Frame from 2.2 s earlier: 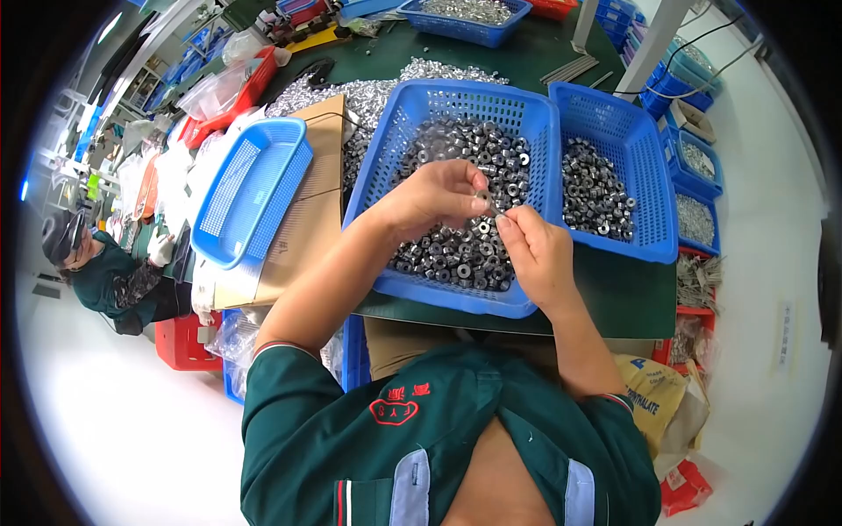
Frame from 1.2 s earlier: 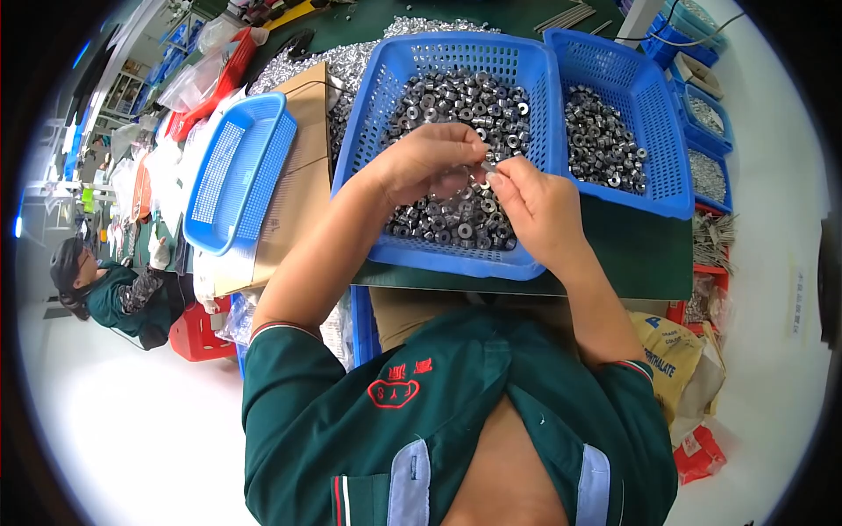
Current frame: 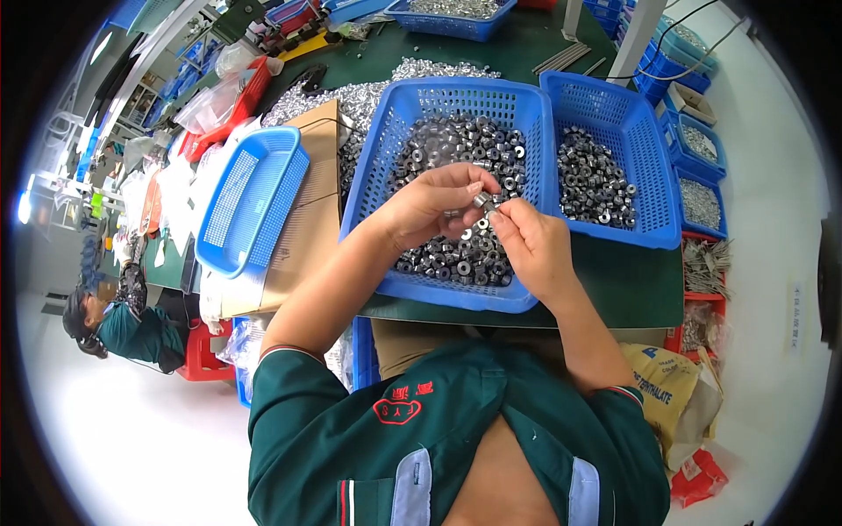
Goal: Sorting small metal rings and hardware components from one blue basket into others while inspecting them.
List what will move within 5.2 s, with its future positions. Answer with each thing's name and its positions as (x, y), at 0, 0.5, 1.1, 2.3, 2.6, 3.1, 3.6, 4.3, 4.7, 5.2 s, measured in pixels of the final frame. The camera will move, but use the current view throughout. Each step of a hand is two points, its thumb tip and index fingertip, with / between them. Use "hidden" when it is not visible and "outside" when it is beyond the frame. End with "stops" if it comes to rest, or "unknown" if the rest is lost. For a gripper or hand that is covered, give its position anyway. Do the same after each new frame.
handful of small metal rings: (480, 199) (486, 209) (489, 199) (481, 204) (482, 204) (484, 203) (476, 150) hidden hidden hidden
left hand: (479, 183)/(492, 197) (485, 195)/(489, 205) (487, 180)/(492, 193) (470, 195)/(485, 195) (475, 192)/(491, 197) (479, 194)/(491, 199) (499, 124)/(510, 134) (613, 173)/(623, 172) (511, 134)/(514, 125) (456, 213)/(459, 204)
right hand: (494, 216)/(501, 220) (489, 223)/(504, 228) (493, 211)/(504, 222) (496, 216)/(503, 221) (490, 218)/(499, 223) (491, 218)/(500, 221) (477, 219)/(496, 230) (465, 226)/(459, 205) (481, 216)/(494, 224) (501, 213)/(507, 220)

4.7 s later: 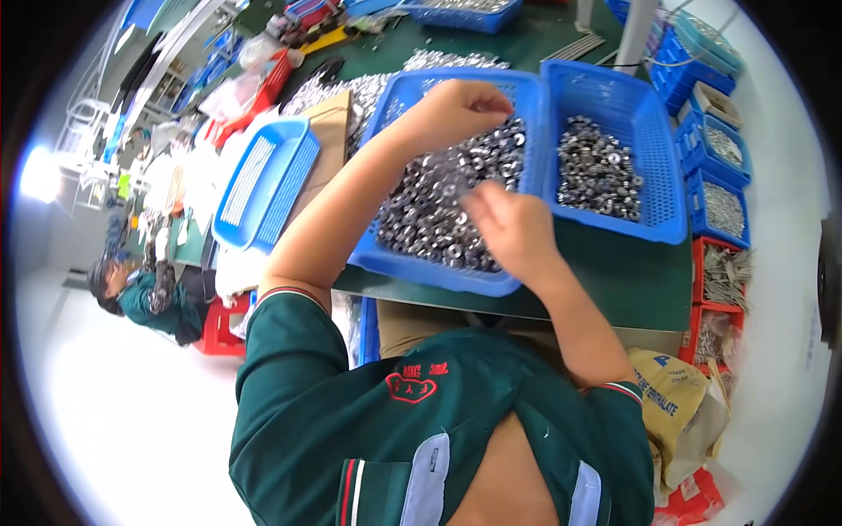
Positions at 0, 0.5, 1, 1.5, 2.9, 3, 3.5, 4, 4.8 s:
small metal pin tool: hidden (488, 192) (481, 198) (482, 195) (478, 192) (477, 193) (473, 193) (471, 196) (481, 190)
handful of small metal rings: hidden hidden hidden (472, 173) (451, 178) (452, 179) (460, 185) (468, 191) (479, 183)
left hand: (501, 121)/(507, 113) (453, 200)/(457, 191) (457, 201)/(461, 195) (477, 174)/(484, 167) (458, 154)/(463, 166) (462, 195)/(468, 189) (448, 242)/(453, 233) (459, 203)/(466, 188) (469, 186)/(477, 179)
right hand: (465, 201)/(481, 209) (485, 198)/(493, 205) (480, 201)/(489, 205) (482, 199)/(491, 205) (477, 200)/(490, 206) (477, 200)/(490, 205) (472, 200)/(489, 207) (473, 203)/(486, 209) (481, 198)/(492, 208)

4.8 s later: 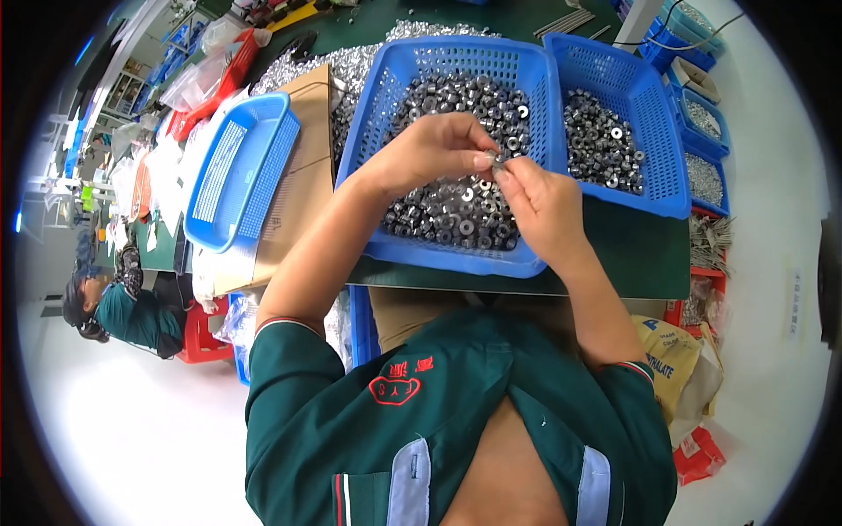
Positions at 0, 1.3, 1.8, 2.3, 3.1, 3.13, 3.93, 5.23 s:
left hand: (488, 161)/(494, 153) (473, 239)/(464, 226) (477, 149)/(490, 145) (487, 163)/(489, 163) (468, 182)/(475, 179) (462, 195)/(471, 190) (477, 197)/(469, 199) (493, 161)/(491, 158)

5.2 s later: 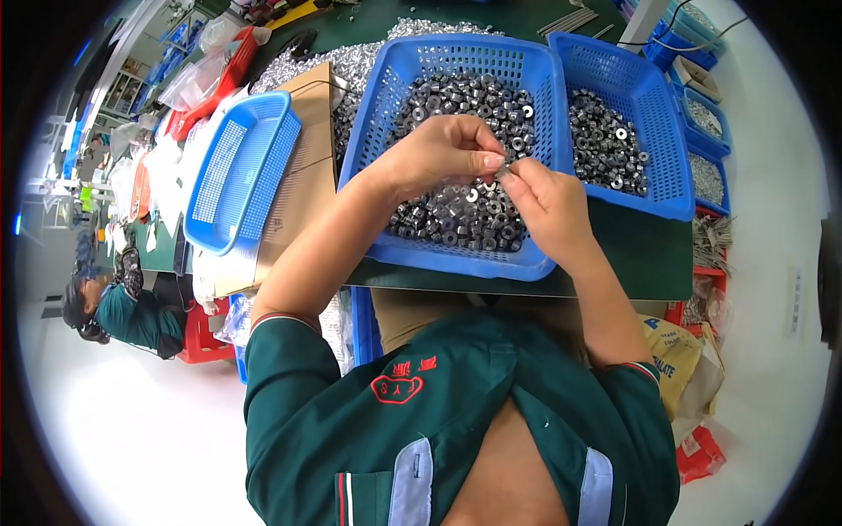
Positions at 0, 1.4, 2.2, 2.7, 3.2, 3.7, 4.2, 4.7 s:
handful of small metal rings: (503, 162) (597, 108) hidden hidden hidden hidden hidden hidden
handful of small metal rings: hidden hidden hidden (496, 162) (491, 169) (457, 149) (471, 155) (485, 162)
left hand: (501, 160)/(498, 156) (591, 116)/(601, 109) (457, 217)/(466, 200) (493, 170)/(493, 154) (493, 166)/(481, 174) (468, 164)/(472, 156) (458, 215)/(463, 200) (480, 151)/(495, 156)
right hand: (503, 177)/(518, 188) (486, 186)/(498, 193) (497, 176)/(512, 186) (506, 177)/(512, 184) (496, 189)/(511, 196) (499, 177)/(514, 184) stops

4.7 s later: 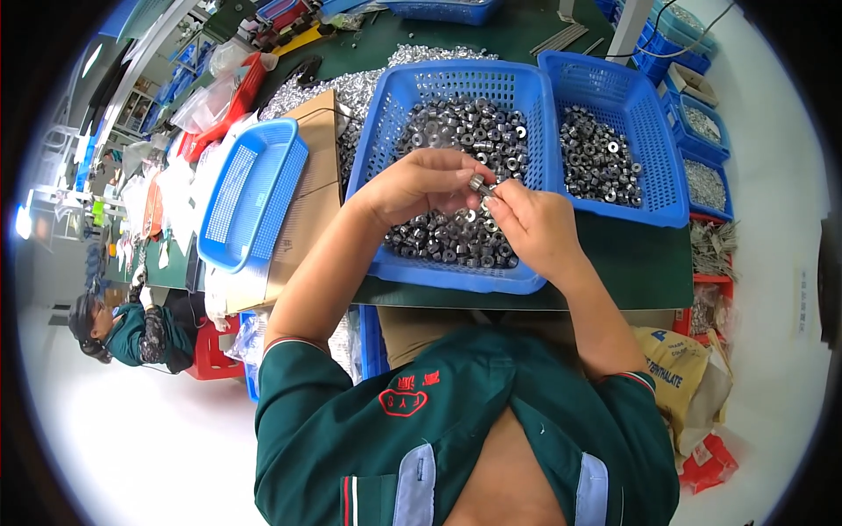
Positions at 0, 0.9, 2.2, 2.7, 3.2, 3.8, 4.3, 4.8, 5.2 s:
handful of small metal rings: (478, 183) (487, 190) (474, 177) (494, 188) (494, 185) hidden hidden (477, 181) (489, 187)
left hand: (473, 173)/(488, 177) (481, 193)/(492, 186) (470, 185)/(463, 173) (485, 186)/(488, 182) (486, 180)/(480, 193) (473, 190)/(475, 186) (464, 229)/(466, 228) (471, 174)/(484, 172) (480, 184)/(485, 181)

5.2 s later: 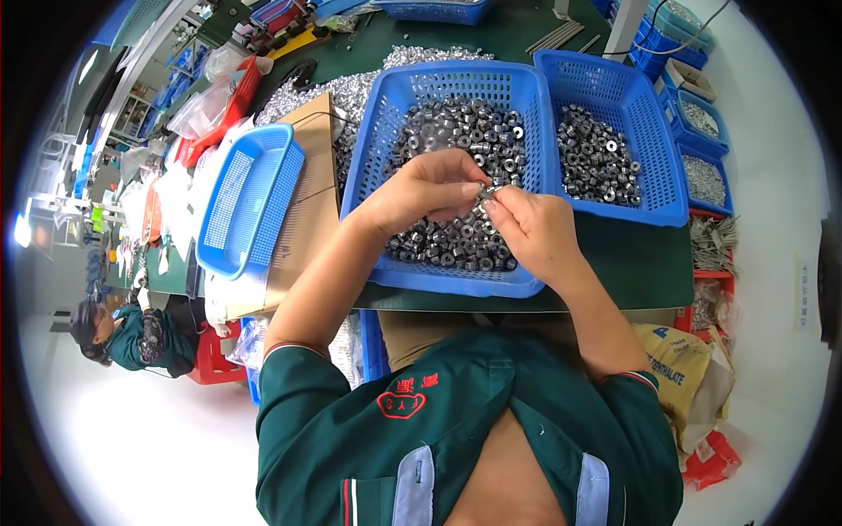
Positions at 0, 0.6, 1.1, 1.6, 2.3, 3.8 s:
left hand: (477, 188)/(482, 185) (482, 179)/(486, 180) (491, 220)/(489, 211) (492, 233)/(487, 225) (493, 207)/(486, 212) (476, 233)/(473, 217)

